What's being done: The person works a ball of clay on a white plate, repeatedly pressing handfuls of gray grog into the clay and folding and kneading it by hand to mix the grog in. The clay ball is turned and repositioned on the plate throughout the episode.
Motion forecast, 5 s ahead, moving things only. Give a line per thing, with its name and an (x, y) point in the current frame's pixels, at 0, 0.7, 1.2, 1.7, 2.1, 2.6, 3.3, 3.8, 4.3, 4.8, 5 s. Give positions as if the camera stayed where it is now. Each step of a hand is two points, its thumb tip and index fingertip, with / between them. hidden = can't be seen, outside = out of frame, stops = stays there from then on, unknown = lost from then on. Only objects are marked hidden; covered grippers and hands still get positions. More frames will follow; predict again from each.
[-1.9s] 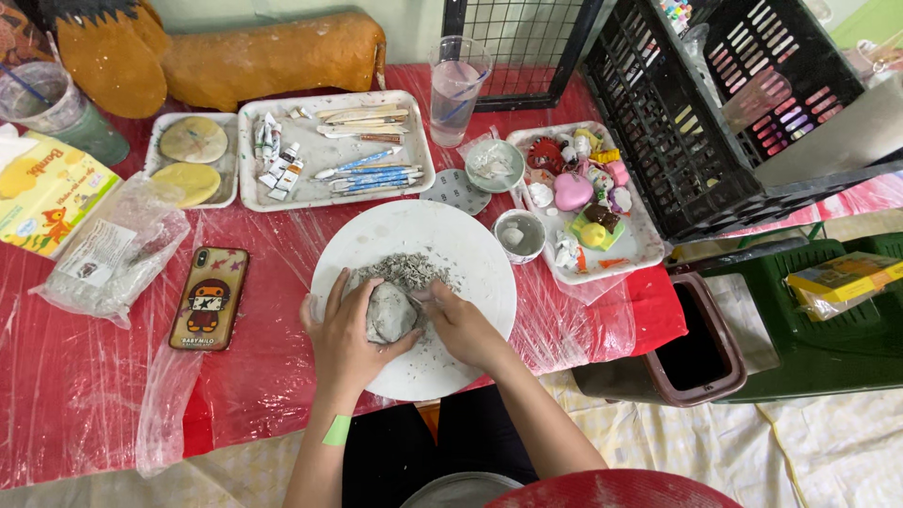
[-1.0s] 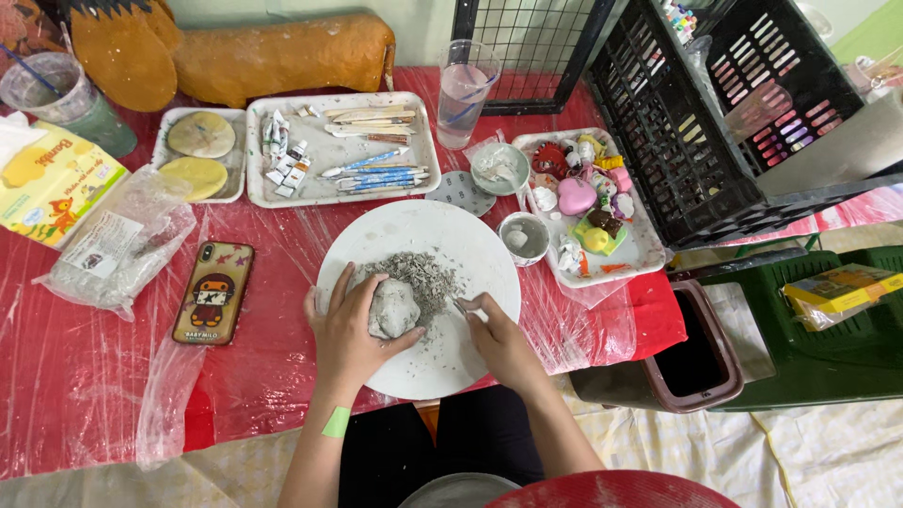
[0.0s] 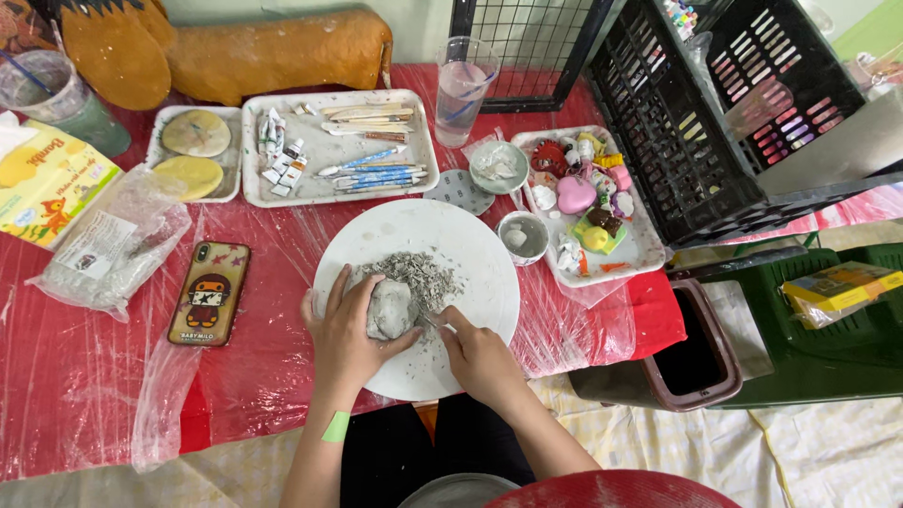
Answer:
gray clay lump: (389, 308) (389, 308) (389, 310) (391, 312) (391, 312) (391, 312) (372, 317) (393, 288) (340, 275) (395, 276) (386, 284)
metal loop carving tool: (439, 323) (424, 304) (406, 286) (462, 291) (473, 278) (481, 294) (424, 289) (467, 296) (447, 404) (448, 378) (463, 334)
left hand: (417, 333)/(379, 278) (412, 332)/(378, 274) (409, 333)/(377, 279) (379, 311)/(368, 259) (398, 268)/(372, 219) (366, 275)/(377, 250) (388, 362)/(372, 298) (412, 325)/(390, 266) (351, 295)/(326, 254) (394, 290)/(394, 253) (380, 297)/(384, 260)
right hand: (445, 333)/(438, 316) (435, 314)/(429, 295) (415, 300)/(411, 281) (477, 309)/(475, 295) (487, 292)/(486, 284) (489, 310)/(489, 301) (431, 312)/(434, 294) (462, 315)/(465, 299) (483, 403)/(475, 399) (477, 358)/(463, 359) (479, 338)/(472, 336)

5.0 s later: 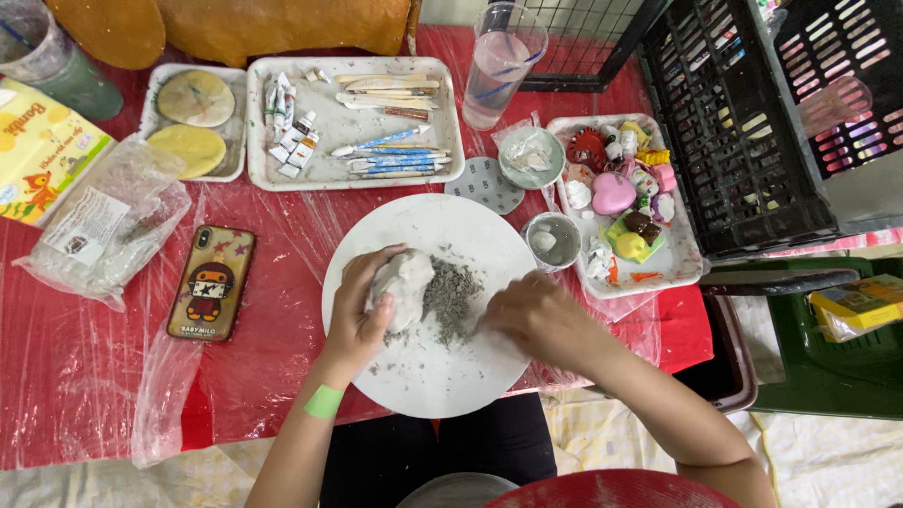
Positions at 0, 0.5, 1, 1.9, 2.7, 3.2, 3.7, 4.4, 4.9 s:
gray clay lump: (402, 288) (381, 280) (383, 280) (367, 275) (384, 267) (360, 312) (421, 356) (406, 349) (392, 317)
metal loop carving tool: (477, 333) (398, 378) (431, 376) (396, 342) (485, 365) (473, 353) (496, 326) (432, 344) (406, 308)
pile of gray clay crumbs (grog): (450, 295) (434, 287) (434, 290) (428, 282) (437, 292) stops
left hand: (393, 293)/(398, 251) (365, 284)/(367, 243) (370, 282)/(373, 245) (340, 272)/(354, 240) (376, 267)/(373, 231) (380, 328)/(355, 277) (422, 377)/(423, 300) (428, 361)/(411, 315) (416, 312)/(373, 279)
right hand: (493, 338)/(486, 336) (435, 368)/(417, 368) (461, 360)/(445, 360) (438, 335)/(409, 334) (514, 375)/(505, 366) (494, 359)/(487, 353) (510, 339)/(499, 322) (482, 366)/(446, 344) (440, 326)/(418, 306)

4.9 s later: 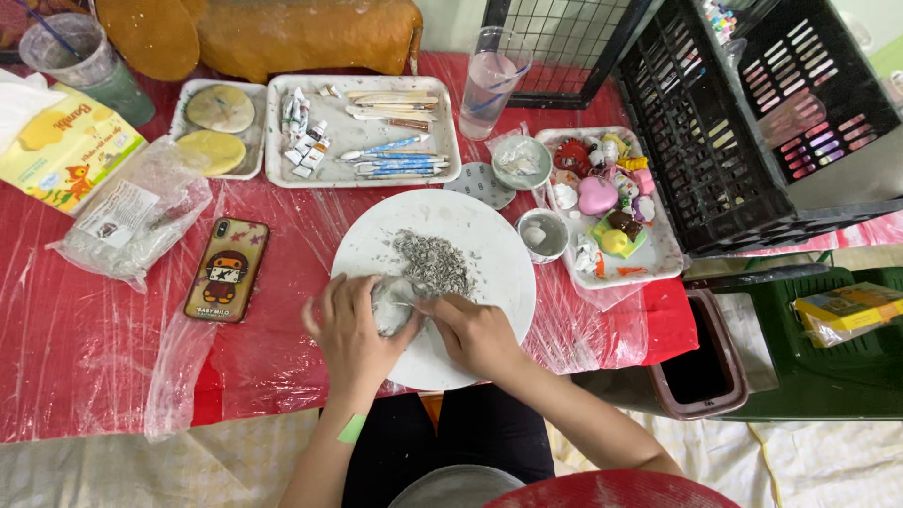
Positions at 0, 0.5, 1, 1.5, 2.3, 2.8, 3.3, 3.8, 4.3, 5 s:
metal loop carving tool: (406, 303) (408, 307) (404, 307) (422, 316) (413, 307) (410, 297) (430, 317) (416, 295) (436, 309) (448, 300)
left hand: (416, 309)/(376, 275) (415, 329)/(407, 281) (418, 325)/(403, 262) (416, 320)/(401, 264) (420, 323)/(403, 269) (423, 325)/(402, 270) (426, 321)/(407, 272) (423, 325)/(402, 268) (417, 323)/(401, 270) (418, 320)/(398, 266)
right hand: (438, 322)/(418, 301) (437, 333)/(408, 305) (443, 331)/(411, 303) (447, 333)/(423, 312) (435, 329)/(419, 306) (429, 315)/(414, 297) (450, 338)/(435, 318) (428, 310)/(414, 293) (450, 326)/(434, 309) (459, 314)/(447, 293)

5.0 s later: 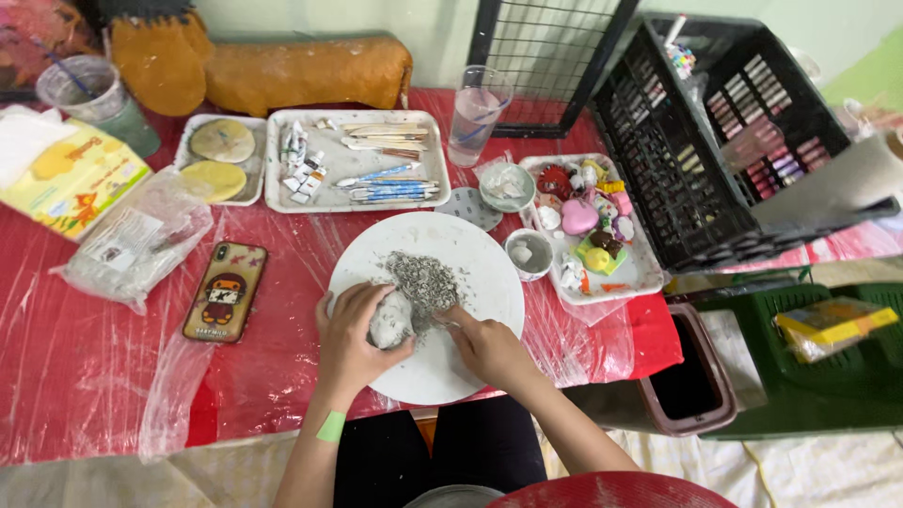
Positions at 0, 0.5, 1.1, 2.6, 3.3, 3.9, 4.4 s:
metal loop carving tool: (440, 320) (425, 305) (396, 309) (416, 322) (402, 318) (414, 319) (428, 332)
left hand: (411, 340)/(392, 287) (431, 345)/(372, 283) (426, 354)/(402, 284) (425, 351)/(406, 289) (393, 349)/(391, 291) (417, 355)/(395, 288) (413, 344)/(398, 285)
right hand: (451, 333)/(439, 313) (435, 321)/(422, 297) (427, 323)/(406, 312) (443, 343)/(417, 321) (421, 334)/(405, 316) (430, 335)/(416, 321) (446, 349)/(431, 332)

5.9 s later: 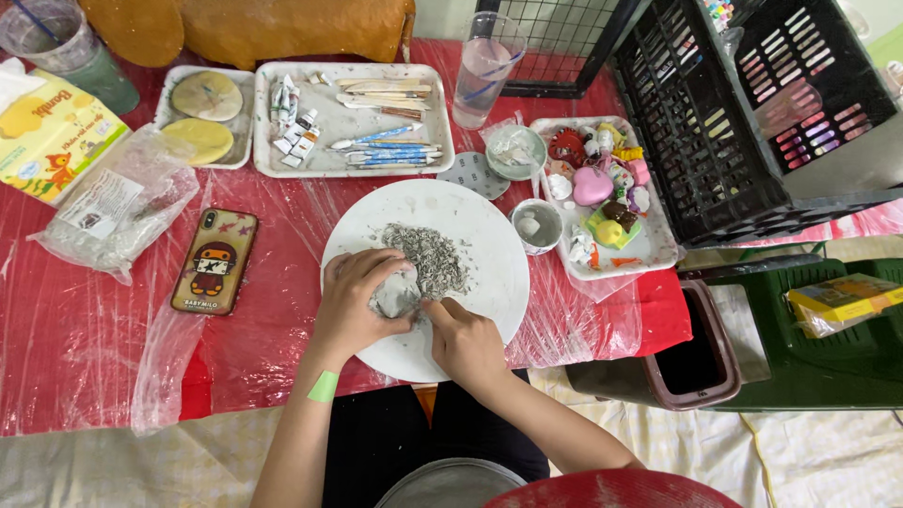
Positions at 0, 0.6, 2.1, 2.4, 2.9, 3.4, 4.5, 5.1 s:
metal loop carving tool: (420, 306) (416, 288) (411, 291) (423, 304) (412, 295) (401, 285) (414, 286) (457, 294)
left hand: (409, 320)/(406, 269) (410, 320)/(405, 269) (412, 324)/(408, 258) (417, 322)/(408, 257) (408, 320)/(404, 259) (406, 318)/(395, 261) (414, 318)/(398, 254) (417, 320)/(393, 248)
right hand: (437, 323)/(425, 306) (435, 315)/(423, 298) (426, 315)/(413, 295) (439, 327)/(425, 311) (426, 322)/(419, 313) (411, 315)/(407, 302) (428, 315)/(421, 298) (464, 304)/(457, 291)

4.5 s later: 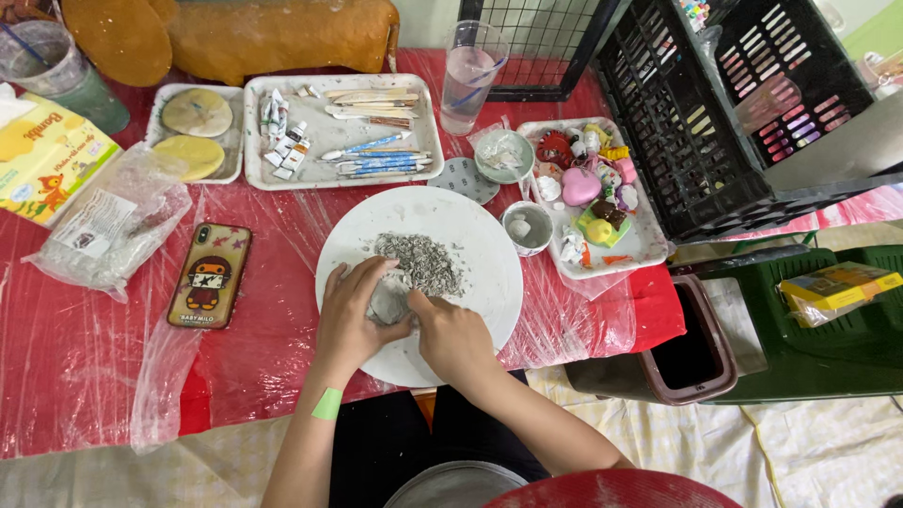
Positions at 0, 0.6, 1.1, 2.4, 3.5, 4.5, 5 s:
gray clay lump: (389, 298) (396, 299) (421, 268) (372, 276) (402, 245) (361, 280) (381, 308)
metal loop carving tool: (409, 292) (453, 299) (477, 298) (415, 324) (490, 241) (426, 342) (470, 273)
left hand: (411, 324)/(392, 261) (414, 326)/(387, 256) (438, 279)/(426, 239) (352, 270)/(378, 237) (385, 228)/(408, 213) (379, 293)/(351, 241) (404, 339)/(388, 264)
right hand: (424, 321)/(417, 304) (460, 308)/(452, 295) (490, 312)/(484, 299) (442, 329)/(424, 323) (501, 256)/(495, 240) (452, 357)/(429, 343) (487, 284)/(473, 271)

